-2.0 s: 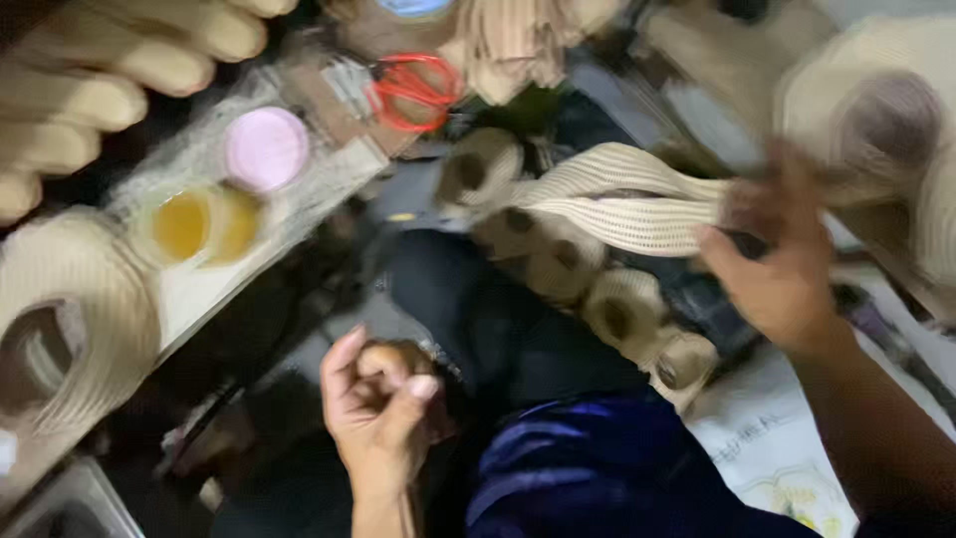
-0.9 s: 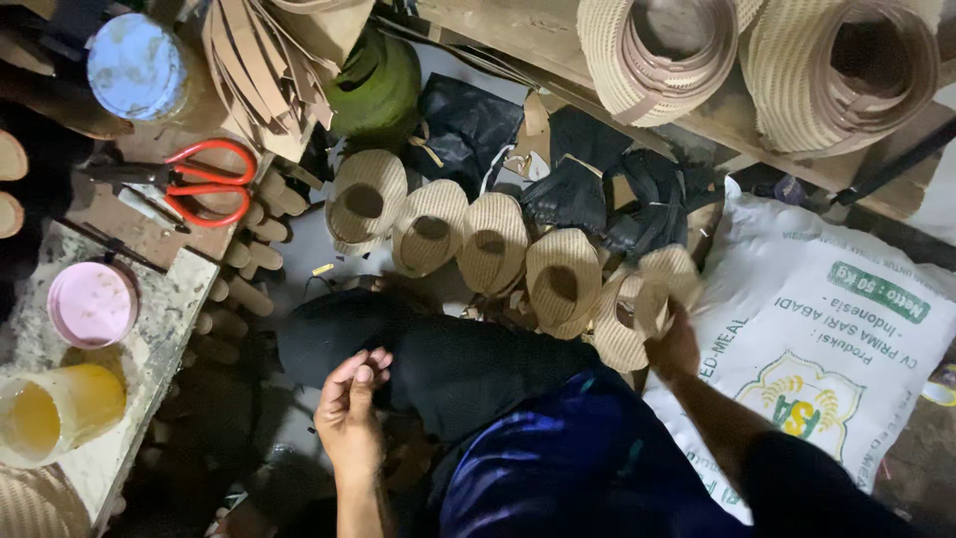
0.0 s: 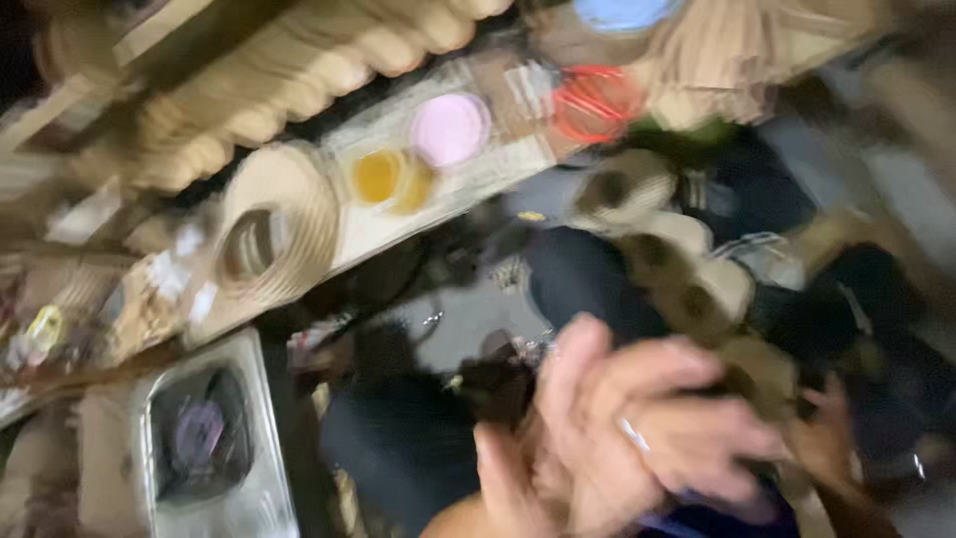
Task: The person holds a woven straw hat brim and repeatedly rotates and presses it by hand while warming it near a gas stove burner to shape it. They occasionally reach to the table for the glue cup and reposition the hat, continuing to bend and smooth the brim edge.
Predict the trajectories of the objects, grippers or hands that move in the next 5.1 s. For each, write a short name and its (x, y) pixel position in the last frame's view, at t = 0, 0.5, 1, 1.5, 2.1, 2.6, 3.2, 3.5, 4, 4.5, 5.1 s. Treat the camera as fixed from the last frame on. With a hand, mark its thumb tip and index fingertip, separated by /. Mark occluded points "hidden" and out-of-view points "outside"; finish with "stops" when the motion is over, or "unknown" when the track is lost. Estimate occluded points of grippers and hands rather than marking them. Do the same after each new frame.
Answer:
beige woven shoe upper with tan tab: (281, 221) (281, 221) (266, 195) (228, 420) (408, 441) (404, 401) (417, 419) (415, 431) (397, 458) (417, 303) (434, 297)
left hand: (523, 441)/(642, 366) (446, 461)/(464, 388) (260, 280)/(244, 269) (271, 343)/(263, 352) (398, 364)/(410, 361) (364, 336)/(382, 309) (371, 339)/(382, 323) (380, 346)/(399, 344) (382, 363)/(396, 358) (391, 238)/(393, 236) (400, 228)/(399, 227)
right hand: (751, 381)/(800, 362) (691, 254)/(728, 213) (670, 219)/(693, 158) (591, 225)/(581, 187) (412, 193)/(398, 154) (448, 296)/(422, 276) (462, 314)/(419, 324) (462, 249)/(424, 229) (436, 217)/(422, 153) (425, 216)/(386, 154) (434, 212)/(375, 161)

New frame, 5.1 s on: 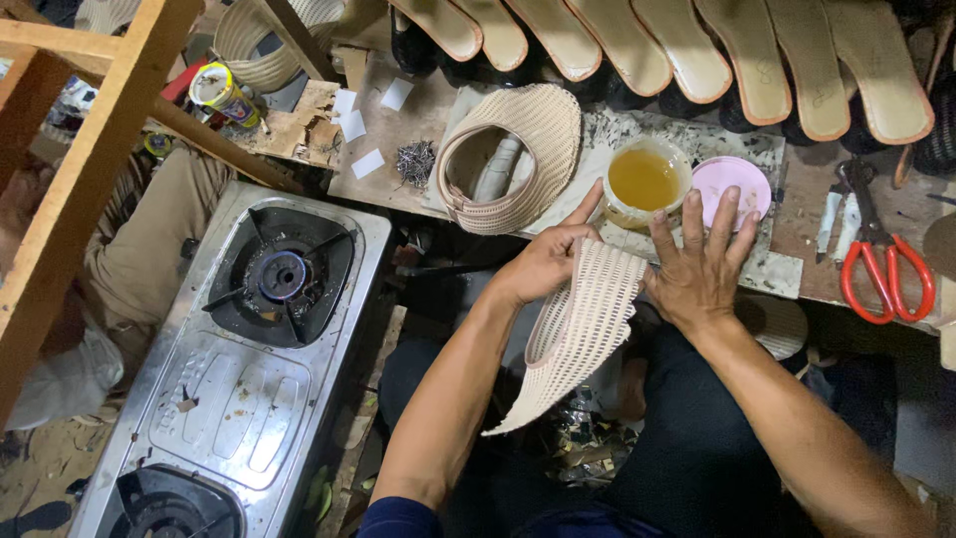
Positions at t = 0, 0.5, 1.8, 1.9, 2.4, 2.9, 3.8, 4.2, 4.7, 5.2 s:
beige woven shoe upper with tan tab: (575, 329) (562, 331) (566, 414) (550, 400) (446, 439) (543, 448) (493, 416) (524, 409) (560, 401) (539, 410)
left hand: (606, 261)/(607, 258) (554, 261)/(568, 248) (548, 339)/(542, 318) (524, 332)/(518, 310) (495, 333)/(509, 324) (557, 333)/(565, 328) (492, 323)/(506, 318) (518, 316)/(529, 300) (551, 332)/(566, 317) (526, 316)/(540, 301)
right hand: (625, 258)/(647, 198) (742, 293)/(718, 260) (660, 351)/(636, 334) (664, 305)/(652, 281) (647, 225)/(664, 210) (615, 376)/(589, 349) (634, 224)/(653, 172) (631, 315)/(627, 294) (627, 365)/(594, 339) (622, 386)/(603, 354)

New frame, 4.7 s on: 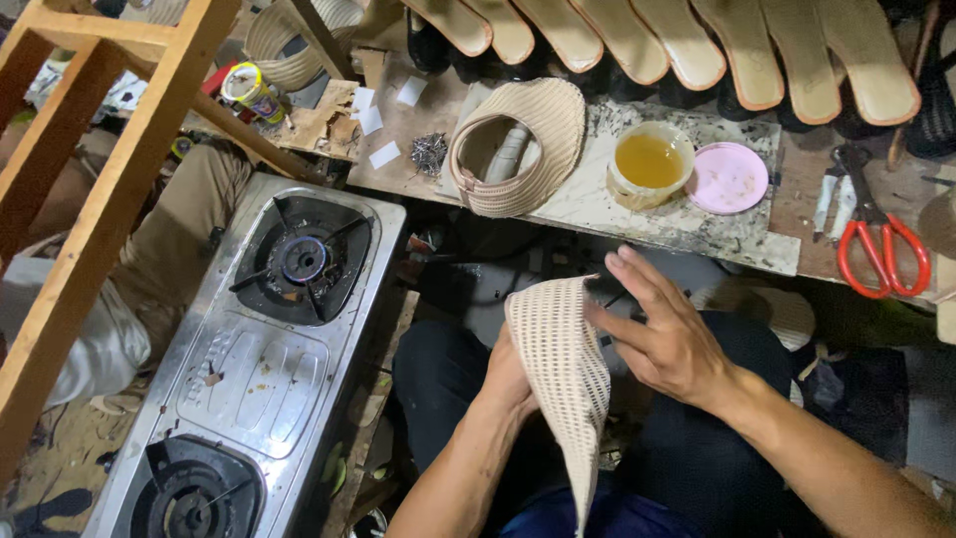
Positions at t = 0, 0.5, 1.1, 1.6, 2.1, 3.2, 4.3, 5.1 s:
beige woven shoe upper with tan tab: (562, 374) (542, 382) (527, 382) (545, 387) (540, 389) (514, 378) (526, 382) (515, 387)
left hand: (553, 308)/(567, 294) (529, 293)/(542, 279) (537, 308)/(552, 315) (560, 314)/(578, 309) (553, 312)/(570, 309) (544, 330)/(560, 333) (553, 328)/(571, 327) (538, 338)/(561, 344)
right hand: (626, 338)/(593, 310) (620, 356)/(601, 322) (627, 209)/(647, 176) (625, 343)/(593, 316) (631, 348)/(600, 328) (628, 317)/(622, 296) (608, 374)/(597, 330) (640, 271)/(648, 262)

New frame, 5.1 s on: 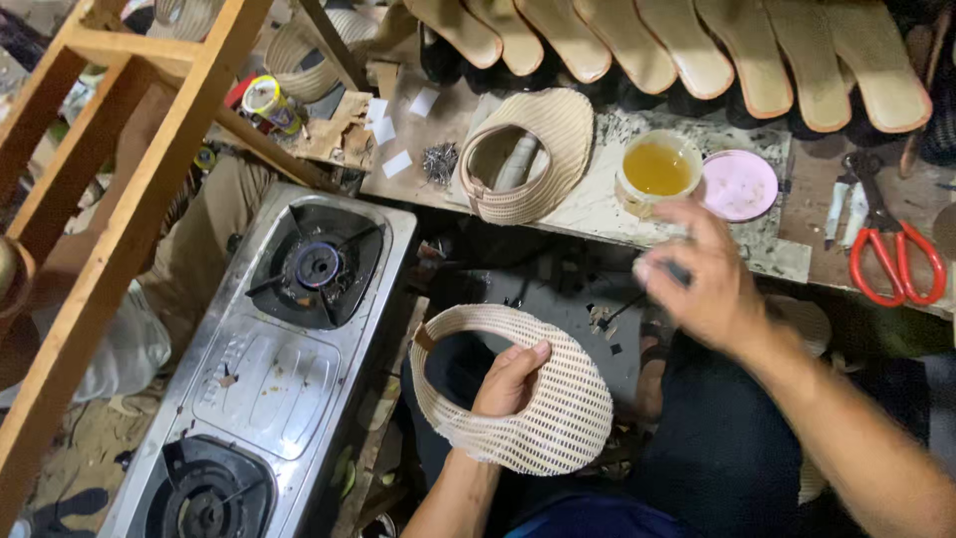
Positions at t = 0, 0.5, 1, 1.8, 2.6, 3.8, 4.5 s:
beige woven shoe upper with tan tab: (518, 393) (542, 399) (531, 402) (524, 405) (524, 408) (544, 429) (550, 434)
left hand: (542, 343)/(565, 350) (572, 351)/(593, 362) (567, 355)/(595, 359) (566, 363)/(592, 362) (563, 367)/(589, 364) (555, 356)/(582, 349) (572, 367)/(603, 363)
right hand: (645, 277)/(653, 269) (632, 354)/(601, 339) (621, 317)/(613, 277) (630, 370)/(596, 347) (638, 364)/(612, 342) (628, 212)/(648, 167) (641, 343)/(607, 324)

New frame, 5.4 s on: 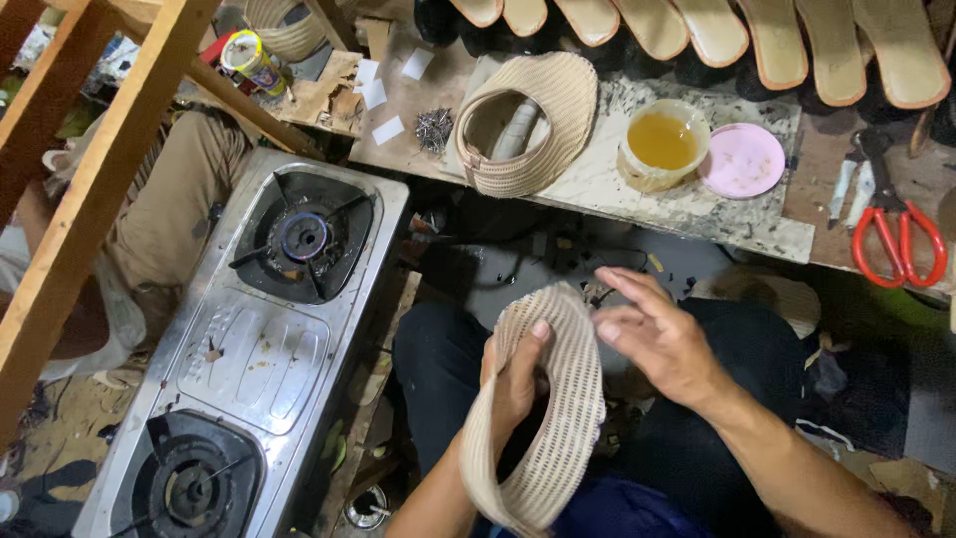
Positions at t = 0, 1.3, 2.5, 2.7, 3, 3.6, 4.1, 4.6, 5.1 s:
beige woven shoe upper with tan tab: (538, 409) (555, 386) (549, 367) (542, 369) (545, 372) (545, 374) (547, 371) (537, 369) (549, 368)
left hand: (546, 332)/(560, 315) (563, 339)/(586, 314) (557, 323)/(567, 317) (549, 320)/(557, 312) (556, 325)/(570, 313) (551, 327)/(561, 310) (555, 322)/(563, 313) (550, 332)/(558, 326) (570, 332)/(580, 322)
right hand: (608, 327)/(600, 274) (629, 309)/(602, 280) (647, 206)/(661, 165) (636, 202)/(652, 188) (608, 320)/(577, 285) (619, 332)/(583, 298) (593, 351)/(585, 295) (641, 183)/(662, 151) (614, 351)/(588, 327)

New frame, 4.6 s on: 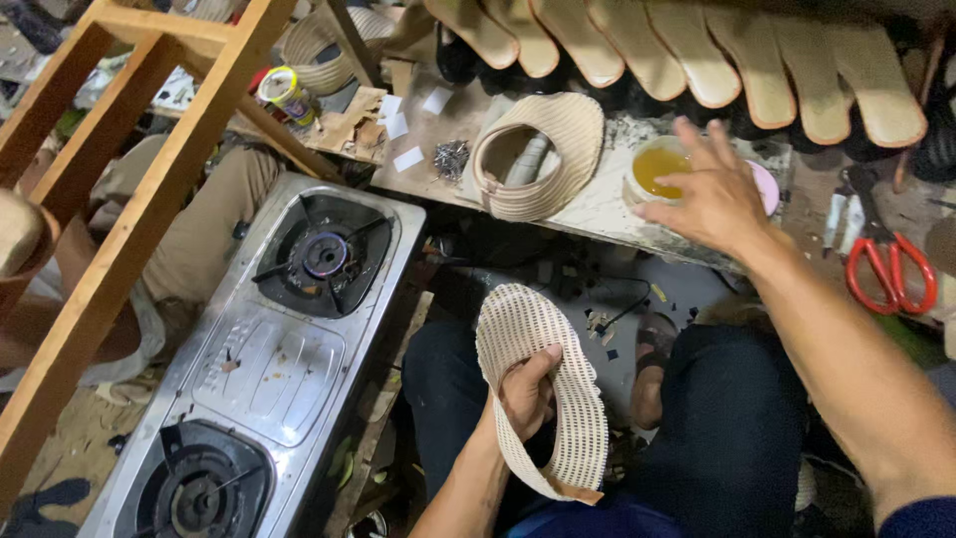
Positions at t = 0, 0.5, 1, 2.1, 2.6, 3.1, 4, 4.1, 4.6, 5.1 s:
beige woven shoe upper with tan tab: (542, 389) (554, 388) (555, 391) (533, 365) (546, 365) (534, 360) (516, 354) (506, 352) (545, 352) (559, 358)
left hand: (555, 352)/(563, 347) (575, 353)/(584, 343) (574, 355)/(581, 343) (563, 345)/(576, 348) (580, 351)/(596, 357) (569, 337)/(585, 339) (545, 347)/(551, 350) (543, 343)/(553, 354) (583, 350)/(597, 354) (585, 337)/(591, 320)
right hand: (642, 213)/(661, 185) (618, 372)/(593, 346) (634, 368)/(605, 357) (656, 215)/(671, 191) (626, 373)/(597, 340) (633, 375)/(603, 370) (656, 207)/(677, 191) (651, 219)/(673, 222) (629, 369)/(597, 342) (615, 386)/(615, 330)

